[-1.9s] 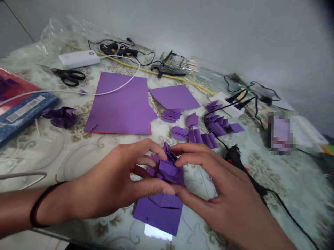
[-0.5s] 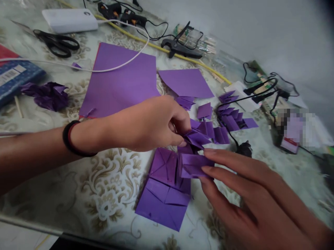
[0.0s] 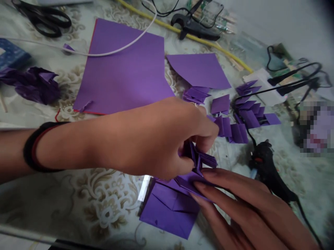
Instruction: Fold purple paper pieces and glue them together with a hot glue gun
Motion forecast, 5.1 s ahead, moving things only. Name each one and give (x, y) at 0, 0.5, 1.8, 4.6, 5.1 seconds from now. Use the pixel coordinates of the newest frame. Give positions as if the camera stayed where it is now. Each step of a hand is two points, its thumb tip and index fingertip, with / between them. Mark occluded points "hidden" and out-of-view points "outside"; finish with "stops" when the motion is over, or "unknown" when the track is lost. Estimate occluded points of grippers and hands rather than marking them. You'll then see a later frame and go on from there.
small pleated purple paper piece: (195, 171) (182, 171) (177, 167) hidden hidden
left hand: (185, 149)/(196, 158) (174, 162)/(188, 163) (169, 151)/(170, 158) unknown
right hand: (204, 194)/(191, 183) (195, 195)/(181, 183) (182, 183)/(171, 176) unknown

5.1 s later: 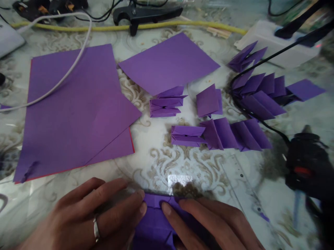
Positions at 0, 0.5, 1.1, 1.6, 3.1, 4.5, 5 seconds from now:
small pleated purple paper piece: hidden (155, 213) (158, 223) (157, 226) (158, 220) (157, 221) (166, 214)

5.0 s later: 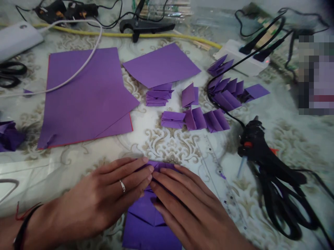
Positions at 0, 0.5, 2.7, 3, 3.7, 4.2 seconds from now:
left hand: (130, 194)/(151, 186) (135, 235)/(153, 182) unknown

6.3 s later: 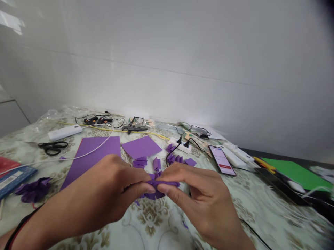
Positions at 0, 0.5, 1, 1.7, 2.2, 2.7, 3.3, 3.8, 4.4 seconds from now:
small pleated purple paper piece: hidden (153, 168) (149, 165) (149, 164) (152, 155) (150, 154) (154, 150) (154, 151) (150, 159)
large folded purple paper base: (156, 185) (142, 185) (142, 187) (148, 186) (150, 178) (148, 179) (145, 178) (144, 174) (143, 175)
right hand: (156, 182)/(156, 192) (151, 177)/(158, 183) (155, 168)/(156, 181) (156, 167)/(175, 191) (161, 155)/(163, 169) (163, 154)/(167, 161) (173, 151)/(172, 159) (167, 154)/(170, 158) (164, 161)/(163, 152)

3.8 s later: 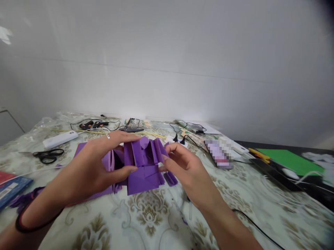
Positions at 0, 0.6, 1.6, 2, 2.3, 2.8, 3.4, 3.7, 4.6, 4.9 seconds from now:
small pleated purple paper piece: (146, 151) (143, 159) (144, 157) (142, 156) (144, 157) (145, 159) (154, 152) (144, 152) (135, 210) (134, 212)
large folded purple paper base: (138, 175) (136, 176) (137, 162) (135, 161) (136, 161) (141, 168) (151, 163) (138, 173) (123, 237) (124, 244)
left hand: (133, 164)/(143, 140) (141, 167)/(149, 155) (136, 156)/(134, 163) (140, 159)/(134, 164) (136, 156)/(134, 165) (132, 153)/(128, 162) (136, 153)/(130, 159) (125, 149)/(125, 158) (121, 220)/(129, 202) (124, 225)/(127, 211)
right hand: (159, 153)/(163, 157) (156, 160)/(156, 151) (154, 164)/(148, 156) (155, 168)/(147, 157) (155, 167)/(149, 156) (162, 165)/(153, 155) (180, 150)/(176, 146) (167, 155)/(165, 151) (148, 215)/(144, 206) (148, 220)/(143, 206)

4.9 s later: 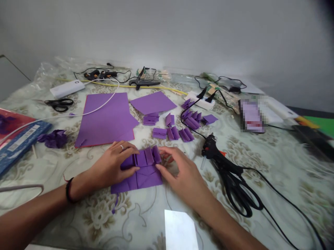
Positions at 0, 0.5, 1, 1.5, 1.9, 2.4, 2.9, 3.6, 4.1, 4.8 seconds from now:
small pleated purple paper piece: (146, 157) (144, 149) (143, 147) (151, 143) (149, 142) (150, 149) (152, 159) (151, 161) (152, 159) hidden
large folded purple paper base: (137, 176) (135, 179) (133, 176) (140, 174) (143, 180) (144, 181) (144, 183) (144, 184) (144, 184) (140, 187)
left hand: (136, 164)/(139, 155) (133, 158)/(131, 155) (131, 152)/(131, 151) (132, 172)/(137, 156) (130, 186)/(123, 187) (129, 169)/(135, 157) (134, 180)/(148, 166) (137, 181)/(149, 167) (137, 180)/(153, 166) (151, 163)/(167, 153)
right hand: (159, 164)/(155, 153) (151, 180)/(144, 170) (155, 185)/(153, 189) (171, 173)/(169, 176) (176, 168)/(177, 173) (170, 170)/(165, 165) (165, 167)/(161, 168) (159, 168)/(150, 155) (160, 165)/(151, 155) (154, 172)/(149, 159)

